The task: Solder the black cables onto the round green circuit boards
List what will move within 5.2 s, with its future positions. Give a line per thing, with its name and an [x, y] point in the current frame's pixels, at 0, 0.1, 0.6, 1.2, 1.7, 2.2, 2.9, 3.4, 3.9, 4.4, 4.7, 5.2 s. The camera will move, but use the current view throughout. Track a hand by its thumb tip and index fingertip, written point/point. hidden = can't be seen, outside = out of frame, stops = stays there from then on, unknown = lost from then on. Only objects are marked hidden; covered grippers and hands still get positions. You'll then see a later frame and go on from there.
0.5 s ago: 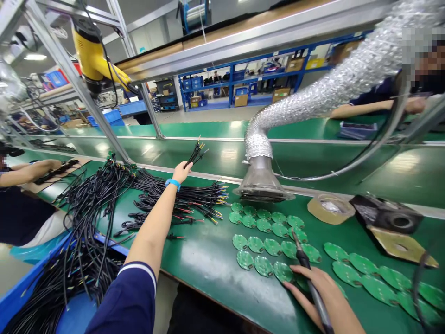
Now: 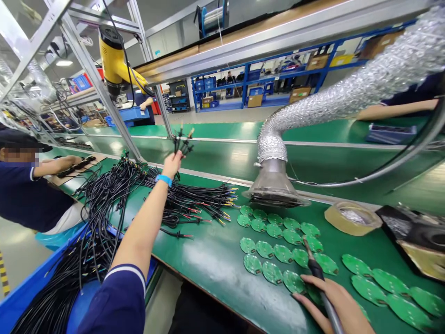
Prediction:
soldering iron: [320, 283] [319, 291] outside outside outside outside outside outside outside outside outside outside
strip of round green circuit boards: [293, 281] [293, 281] [317, 317] [313, 308] stops
bunch of black cables: [174, 160] [155, 142] [213, 220] [224, 226] stops
black cable: hidden hidden hidden [206, 227] [208, 247] stops
left hand: [179, 143]/[181, 154] [168, 131]/[173, 144] [243, 233]/[240, 224] [263, 264]/[259, 259] [263, 294]/[262, 297] [259, 298]/[257, 303] [259, 295]/[255, 303] [257, 294]/[255, 302] [257, 293]/[256, 301] [255, 289]/[254, 297] stops
right hand: [294, 290]/[300, 275] [296, 295]/[302, 281] [321, 333]/[325, 317] [324, 327]/[321, 309] outside outside outside outside outside outside/[291, 332] outside outside/[296, 329]

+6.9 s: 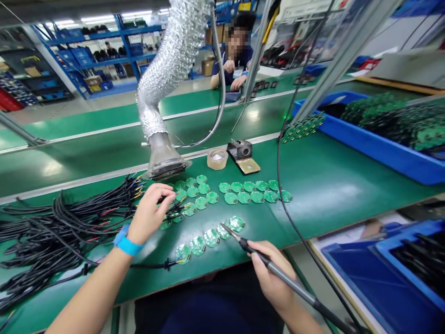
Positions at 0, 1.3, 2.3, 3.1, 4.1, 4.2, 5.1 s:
soldering iron: [268, 263] [248, 292] [243, 294] [240, 289] [278, 280] [281, 281] [269, 286]
black cable: [122, 225] [137, 256] stops
black cable: hidden hidden hidden hidden [129, 239] [135, 235] [143, 248]
left hand: [175, 199]/[177, 201] [196, 252]/[197, 260] [196, 250]/[196, 259] [195, 249]/[195, 258] [181, 219]/[181, 220] [188, 225]/[189, 226] [211, 246]/[211, 250]
right hand: [256, 253]/[249, 246] [230, 280]/[223, 273] [226, 281]/[218, 271] [225, 276]/[216, 268] [256, 264]/[251, 255] [259, 267]/[253, 257] [249, 274]/[241, 264]

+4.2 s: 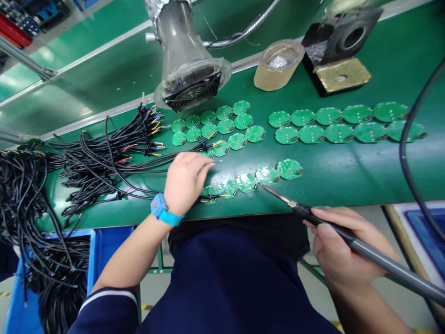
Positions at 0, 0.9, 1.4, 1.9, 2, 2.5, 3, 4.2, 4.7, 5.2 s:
soldering iron: [358, 245] [331, 246] [336, 244] [320, 244] [332, 243] [323, 233] [350, 235] [379, 246] [366, 242] [381, 243]
black cable: [153, 172] [166, 185] [166, 185] [167, 185] [166, 185] [167, 185] [167, 186] [173, 186] stops
left hand: [215, 165]/[217, 166] [242, 189]/[241, 193] [244, 187]/[238, 195] [243, 187]/[238, 195] [243, 187]/[238, 195] [243, 185]/[238, 194] [243, 185]/[237, 193] [260, 180]/[263, 183] [262, 180]/[264, 184] [264, 180]/[265, 184]
right hand: [313, 220]/[312, 210] [294, 225]/[289, 215] [298, 221]/[294, 210] [288, 222]/[283, 210] [294, 220]/[291, 209] [289, 213]/[283, 203] [306, 213]/[304, 202] [332, 222]/[336, 208] [323, 217]/[322, 209] [330, 216]/[332, 206]

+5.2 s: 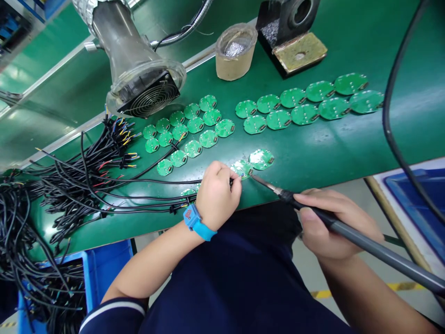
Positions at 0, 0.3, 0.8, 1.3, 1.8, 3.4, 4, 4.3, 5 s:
soldering iron: [339, 227] [331, 223] [324, 223] [326, 215] [348, 210] [359, 205] [391, 213] [374, 212] [377, 214]
black cable: [139, 175] [139, 175] [139, 175] [139, 175] [139, 175] [137, 174] [165, 177] [181, 180] [182, 180]
left hand: [236, 177]/[238, 181] [238, 176]/[238, 182] [237, 177]/[237, 183] [235, 180]/[237, 181] [238, 181]/[238, 183] [206, 154]/[200, 147] [241, 165]/[241, 167] [255, 166]/[253, 173] [252, 166]/[253, 174]
right hand: [297, 205]/[294, 196] [291, 203]/[286, 194] [288, 203]/[283, 194] [288, 195]/[278, 190] [303, 194]/[295, 185] [315, 188]/[322, 175] [340, 190]/[334, 181] [322, 195]/[321, 183] [326, 194]/[327, 182]

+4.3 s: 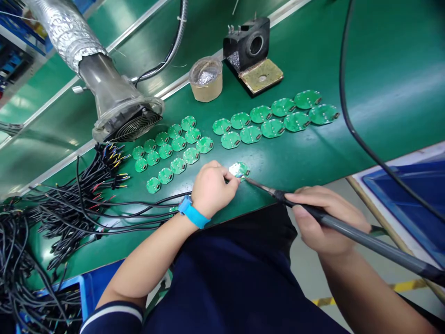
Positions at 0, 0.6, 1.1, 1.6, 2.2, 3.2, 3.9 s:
soldering iron: [330, 221] [332, 222] [331, 219] [314, 219] [329, 213] hidden [250, 131]
black cable: [125, 231] [125, 231] [125, 231] [125, 231] [125, 231] [125, 231] [114, 240]
black cable: [131, 225] [131, 225] [131, 225] [131, 225] [131, 225] [131, 225] [122, 231]
black cable: [143, 216] [143, 216] [143, 216] [143, 216] [143, 216] [143, 216] [129, 226]
black cable: [154, 206] [154, 206] [154, 206] [154, 206] [154, 206] [154, 206] [154, 217]
left hand: [236, 179]/[234, 186] [233, 179]/[234, 188] [234, 179]/[234, 188] [236, 177]/[233, 187] [234, 177]/[231, 186] [232, 176]/[230, 181] [170, 224]/[168, 211]
right hand: [291, 205]/[285, 196] [294, 204]/[289, 195] [295, 202]/[290, 193] [282, 202]/[273, 196] [292, 197]/[286, 189] unknown

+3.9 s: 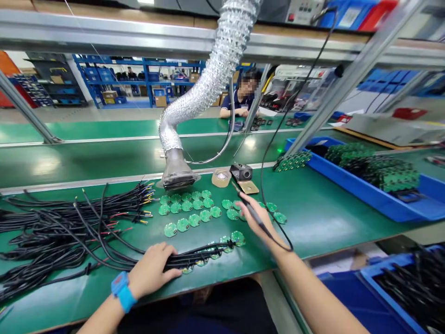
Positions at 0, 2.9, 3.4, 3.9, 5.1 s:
soldering iron: [252, 212] hidden hidden hidden [243, 254]
black cable: [122, 269] [121, 288] stops
black cable: [127, 264] [157, 309] stops
black cable: [136, 261] [176, 300] stops
black cable: [163, 259] [192, 293] stops
black cable: [177, 255] [206, 288] stops
bunch of coiled black cables with red tips: [45, 255] [63, 258] [70, 254] outside [161, 220]
left hand: [181, 270]/[177, 257] [76, 269]/[87, 249] [87, 258]/[96, 238] [30, 238]/[27, 232] [167, 214]/[171, 211]

